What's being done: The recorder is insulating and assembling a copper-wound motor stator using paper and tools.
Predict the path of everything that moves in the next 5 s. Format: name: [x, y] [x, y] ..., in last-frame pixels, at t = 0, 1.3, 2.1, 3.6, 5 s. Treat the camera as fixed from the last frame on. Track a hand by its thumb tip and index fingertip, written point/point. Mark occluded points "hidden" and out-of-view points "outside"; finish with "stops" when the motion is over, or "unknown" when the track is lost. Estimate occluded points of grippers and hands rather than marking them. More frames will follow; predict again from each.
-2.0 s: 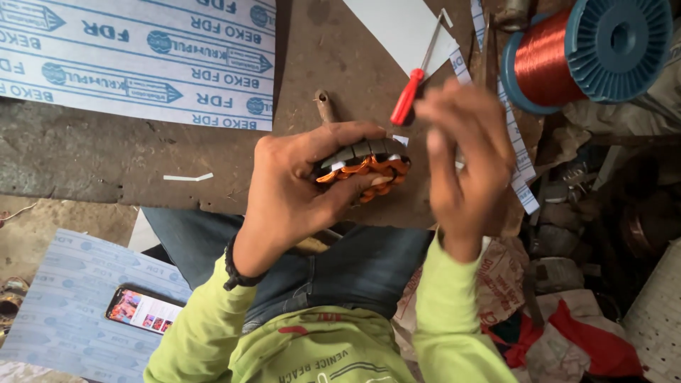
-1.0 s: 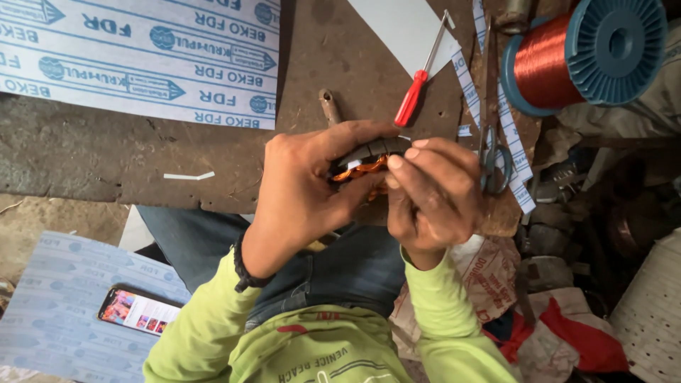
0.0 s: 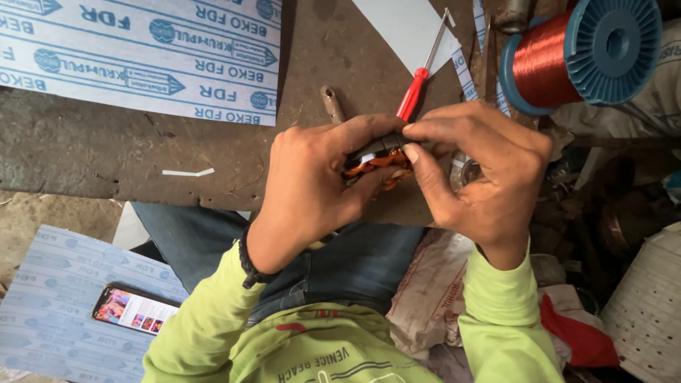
copper-wound stator with dark rim: [377, 161] [367, 163] stops
small folded insulation paper piece: hidden [392, 206] [409, 128] [413, 122] [401, 131]
left hand: [391, 171]/[397, 118] [356, 91]/[370, 116] [399, 140]/[389, 131] [404, 127]/[394, 113] [397, 141]/[391, 129]
right hand: [416, 139]/[416, 129] [393, 211]/[394, 199] [422, 131]/[424, 110] [422, 127]/[419, 108] [405, 128]/[414, 129]

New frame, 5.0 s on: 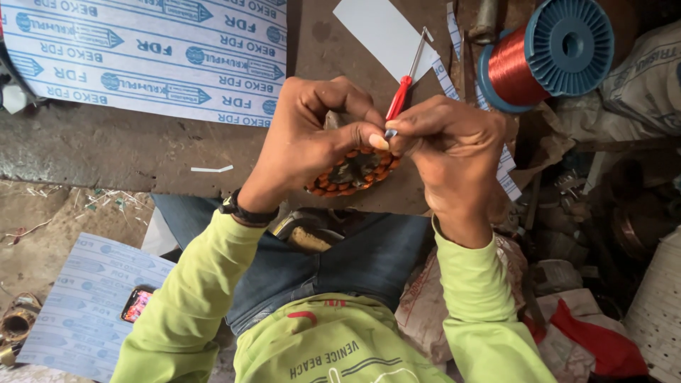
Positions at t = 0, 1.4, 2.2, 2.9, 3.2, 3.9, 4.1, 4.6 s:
copper-wound stator with dark rim: [354, 165] [354, 165] [370, 147] [371, 150] [372, 148] [371, 147] [370, 147] [369, 155]
small folded insulation paper piece: [390, 133] [418, 130] [409, 140] [401, 136] [397, 134] [391, 133] [383, 134] [388, 138]
left hand: [384, 139]/[379, 129] [359, 85]/[366, 104] [379, 158]/[388, 105] [380, 158]/[388, 108] [378, 156]/[387, 108] [378, 157]/[384, 108] [379, 155]/[385, 105] [368, 164]/[377, 110]
right hand: [393, 130]/[401, 129] [417, 117]/[417, 112] [431, 132]/[423, 124] [422, 127]/[415, 127] [423, 129]/[408, 123] [404, 130]/[400, 124] [406, 129]/[397, 127] [394, 129]/[394, 125]

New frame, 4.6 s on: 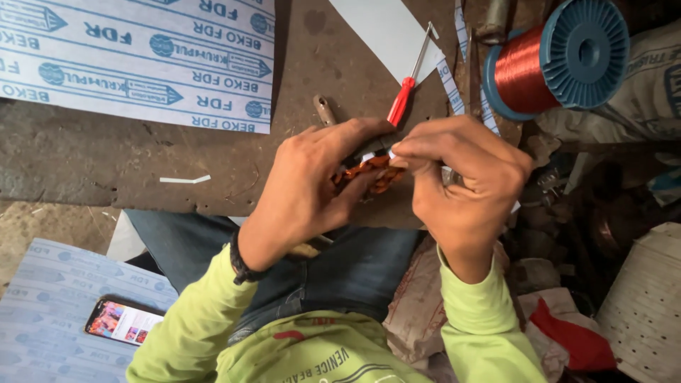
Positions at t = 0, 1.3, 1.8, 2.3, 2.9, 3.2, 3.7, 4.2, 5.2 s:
copper-wound stator with dark rim: [369, 168] [371, 209] [372, 210] [374, 209] [375, 207] [361, 212] [342, 169] [340, 168] [371, 240]
left hand: [368, 178]/[381, 122] [349, 244]/[373, 219] [350, 246]/[363, 227] [366, 242]/[359, 233] [369, 237]/[357, 238] [351, 231]/[358, 203] [351, 174]/[344, 131] [357, 174]/[349, 133] [353, 183]/[360, 171]
right hand: [399, 143]/[400, 141] [371, 234]/[386, 220] [372, 240]/[386, 227] [379, 236]/[390, 228] [392, 233]/[391, 230] [371, 217]/[382, 190] [354, 171]/[365, 152] [368, 169]/[369, 150] [325, 257]/[440, 223]

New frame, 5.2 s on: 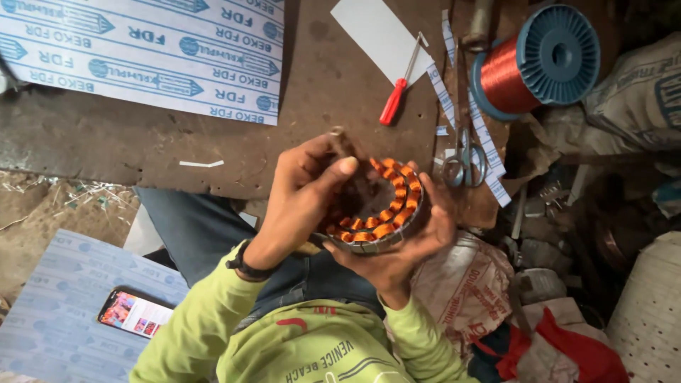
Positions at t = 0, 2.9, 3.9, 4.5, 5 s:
copper-wound stator with dark rim: [370, 207] outside hidden hidden hidden
copper-wound stator with tan rim: hidden hidden [365, 147] [352, 152] [357, 130]
right hand: [327, 235]/[435, 199] [388, 155]/[403, 143] [381, 158]/[396, 131] [368, 150]/[377, 141] [371, 118]/[388, 100]

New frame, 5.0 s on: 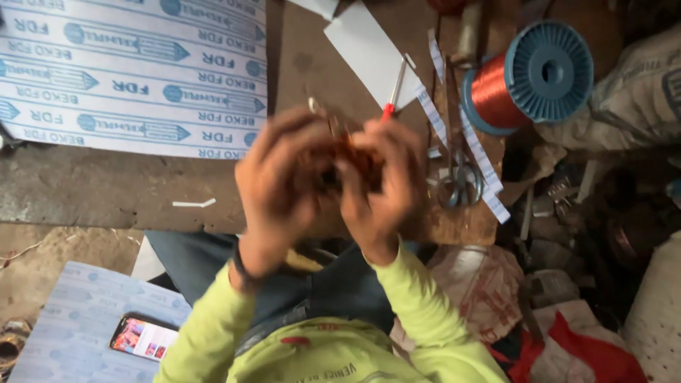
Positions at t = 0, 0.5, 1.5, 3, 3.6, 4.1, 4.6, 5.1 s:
copper-wound stator with tan rim: [335, 170] [316, 164] stops
long printed insulation paper strip: [444, 138] [436, 125] [300, 228] [269, 235] [290, 234] [288, 236] [280, 234] [274, 242]
large metal scissors: [458, 152] [458, 152] hidden [449, 211] [364, 270] [363, 273] [361, 273] [366, 276]
left hand: [317, 163]/[325, 135] [288, 181]/[271, 153] [336, 218]/[356, 213] [345, 223]/[343, 212] [363, 224]/[360, 215] stops
right hand: [346, 161]/[360, 145] [434, 129]/[439, 103] [383, 207]/[378, 171] [422, 276]/[407, 259] [354, 312]/[358, 313] [344, 319]/[358, 319] [351, 315]/[354, 313] [347, 324]/[354, 313]

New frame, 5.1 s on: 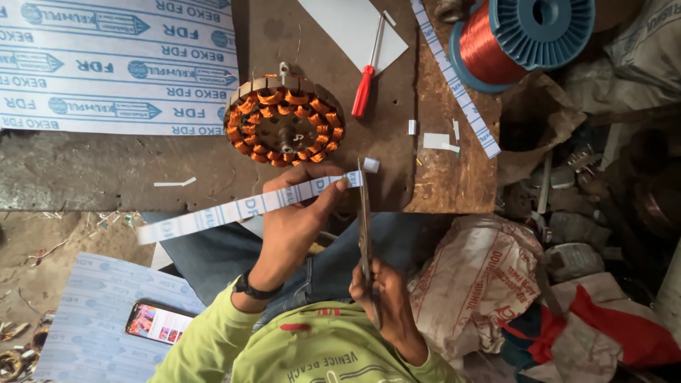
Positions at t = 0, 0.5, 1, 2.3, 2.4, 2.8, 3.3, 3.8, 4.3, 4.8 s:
long printed insulation paper strip: [251, 206] [251, 207] [255, 201] [260, 198] [255, 199] [262, 196] [263, 203] [270, 200] [263, 200] [271, 196]
left hand: [342, 183]/[340, 175] [347, 187]/[348, 178] [348, 183]/[351, 176] [341, 185]/[349, 176] [338, 184]/[347, 176] [345, 183]/[346, 174] [351, 185]/[351, 175] [349, 186]/[352, 174] [349, 188]/[354, 177] [349, 184]/[347, 175]
right hand: [346, 291]/[354, 280] [337, 281]/[354, 280] [342, 281]/[356, 283] [342, 280]/[351, 281] [342, 280]/[351, 280] [346, 283]/[354, 277] [338, 276]/[351, 274] [337, 279]/[352, 277] [342, 278]/[351, 282] [345, 284]/[353, 277]

